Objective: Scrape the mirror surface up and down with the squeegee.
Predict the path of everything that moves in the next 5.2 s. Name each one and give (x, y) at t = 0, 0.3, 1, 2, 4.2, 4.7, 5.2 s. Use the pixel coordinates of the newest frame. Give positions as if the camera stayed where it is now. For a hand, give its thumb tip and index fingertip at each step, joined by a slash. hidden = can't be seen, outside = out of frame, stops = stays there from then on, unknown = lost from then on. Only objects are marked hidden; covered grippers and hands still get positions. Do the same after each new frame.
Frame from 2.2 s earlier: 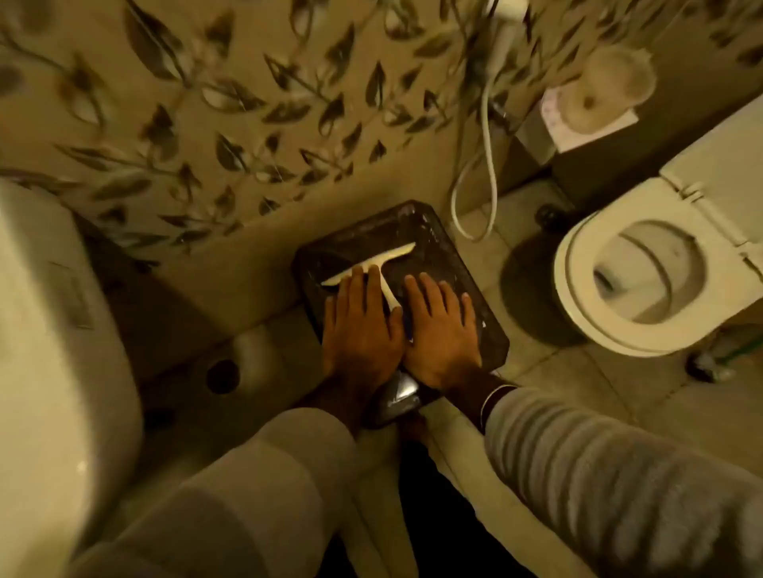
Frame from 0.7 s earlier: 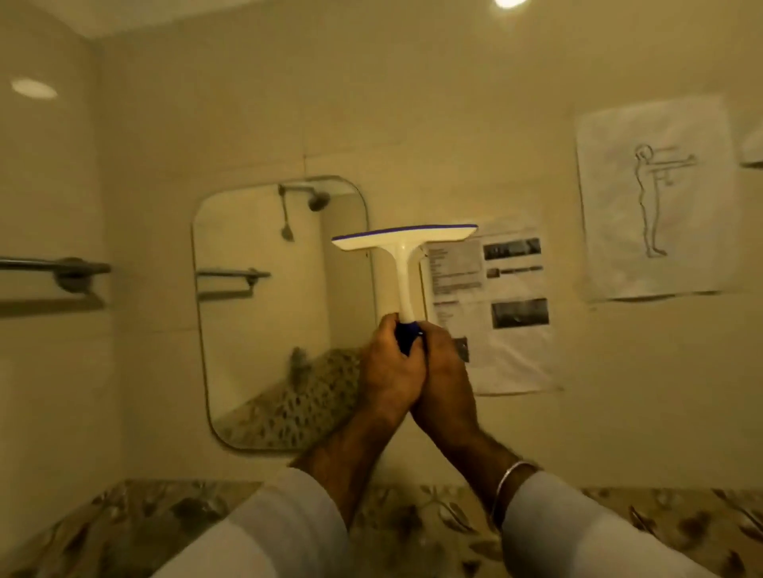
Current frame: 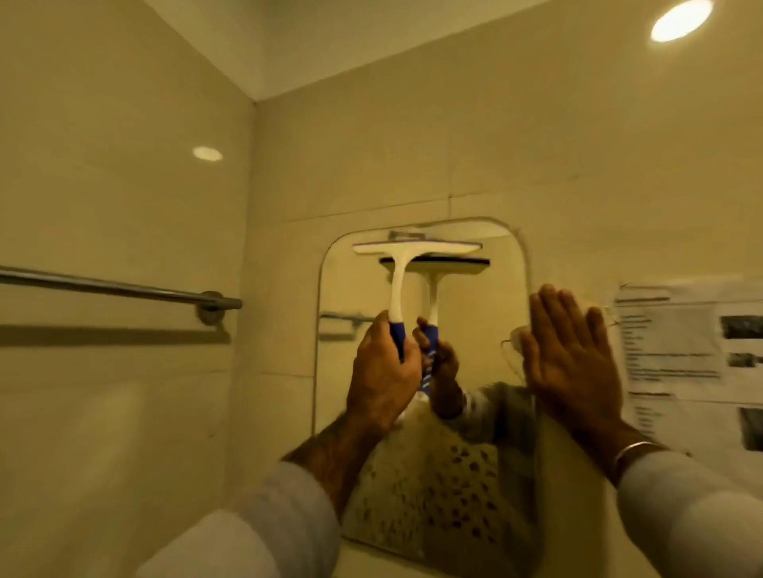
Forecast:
white squeegee with blue handle: (396, 304) (347, 283) (325, 342) outside (363, 543) hidden hidden
left hand: (411, 334)/(398, 318) (361, 303)/(342, 289) (336, 359)/(325, 355) outside outside/(356, 576) unknown

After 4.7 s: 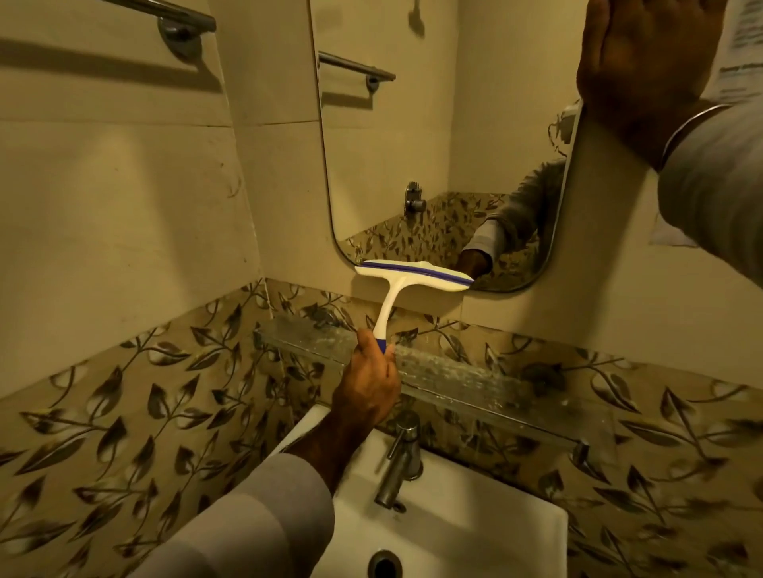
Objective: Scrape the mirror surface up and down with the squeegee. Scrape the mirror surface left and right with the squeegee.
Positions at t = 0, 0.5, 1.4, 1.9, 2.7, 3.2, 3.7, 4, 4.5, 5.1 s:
white squeegee with blue handle: hidden hidden outside (468, 102) hidden hidden hidden (397, 102) outside outside

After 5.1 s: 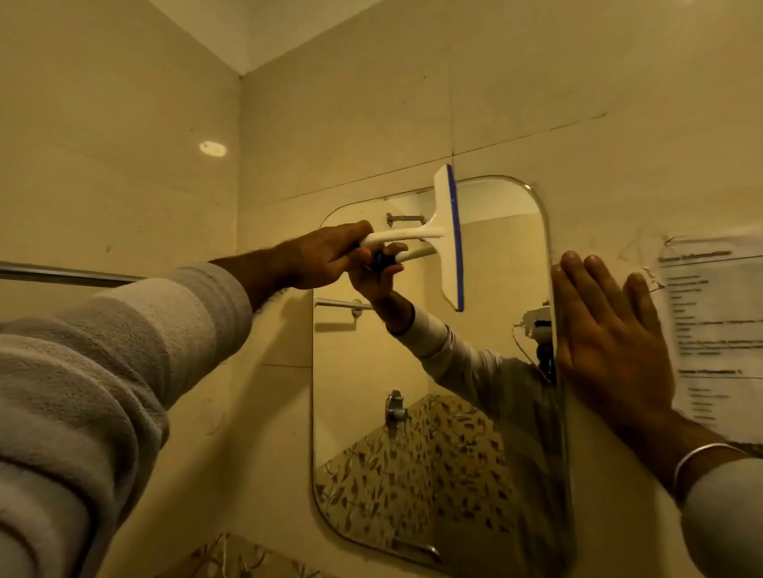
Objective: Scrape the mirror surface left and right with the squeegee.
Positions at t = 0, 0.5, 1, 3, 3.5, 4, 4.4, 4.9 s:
white squeegee with blue handle: (387, 236) (297, 262) (282, 325) (372, 448) (324, 440) (281, 434) (272, 485) (343, 563)
left hand: (374, 255)/(372, 251) (285, 280)/(282, 279) (289, 339)/(289, 345) (358, 463)/(355, 433) unknown

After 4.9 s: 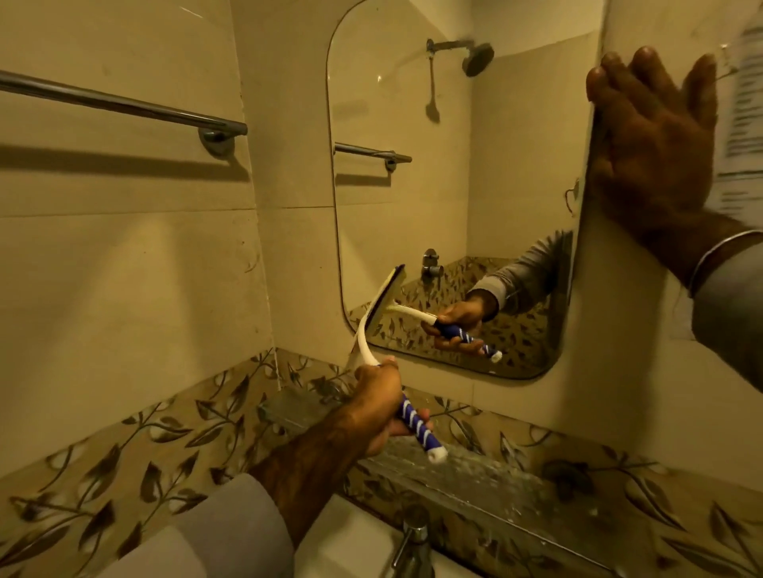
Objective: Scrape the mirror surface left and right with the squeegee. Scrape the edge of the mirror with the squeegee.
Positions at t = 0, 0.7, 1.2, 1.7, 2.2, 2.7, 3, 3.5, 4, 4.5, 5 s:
white squeegee with blue handle: (367, 354) (468, 369) (542, 367) (554, 400) (547, 433) (506, 425) (432, 414) (314, 362) (269, 250) (279, 49) (347, 88)
left hand: (392, 359)/(390, 369) (513, 367)/(502, 377) (592, 366)/(568, 385) (594, 408)/(562, 415) (582, 466)/(534, 443) (508, 451)/(488, 423) (414, 430)/(410, 405) (294, 374)/(300, 354) (271, 277)/(262, 274) (299, 52)/(287, 69) (399, 82)/(413, 95)

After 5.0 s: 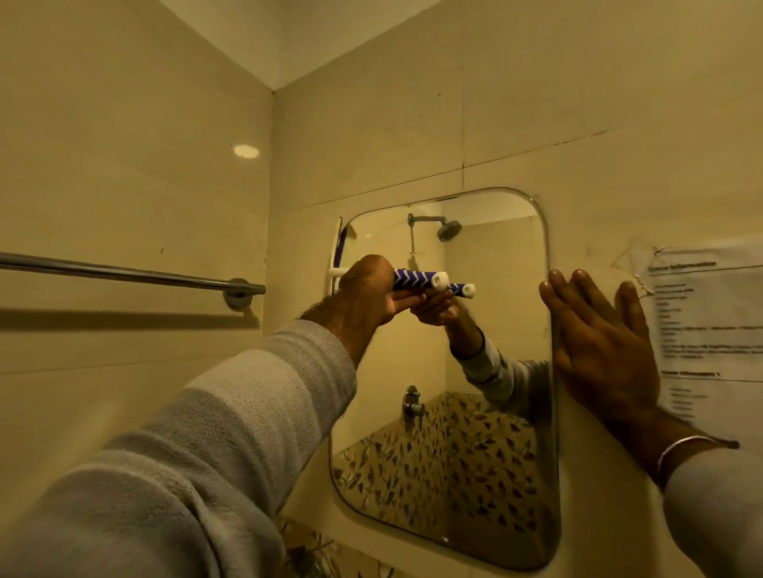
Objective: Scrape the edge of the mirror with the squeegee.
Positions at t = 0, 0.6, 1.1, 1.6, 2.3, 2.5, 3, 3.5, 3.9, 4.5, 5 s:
white squeegee with blue handle: (352, 275) (449, 258) (476, 261) (512, 264) (345, 335) (373, 335) (493, 342) (561, 373) (371, 384) (396, 423) (502, 446)
left hand: (394, 274)/(405, 281) (485, 252)/(494, 270) unknown

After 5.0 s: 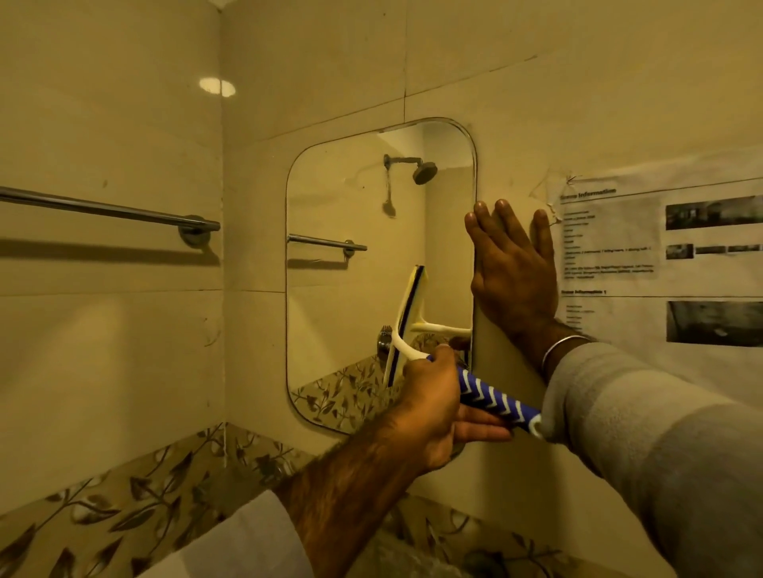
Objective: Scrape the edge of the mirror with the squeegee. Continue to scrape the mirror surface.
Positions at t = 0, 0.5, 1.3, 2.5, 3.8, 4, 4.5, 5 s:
white squeegee with blue handle: (415, 355) (449, 370) (293, 403) (445, 506) (287, 189) (290, 219) (281, 415) (266, 454)
left hand: (446, 346)/(454, 362) (458, 371)/(470, 393) (313, 396)/(333, 407) (460, 497)/(465, 503) (298, 192)/(294, 198) (301, 226)/(295, 228) (288, 427)/(282, 423) (271, 467)/(272, 467)

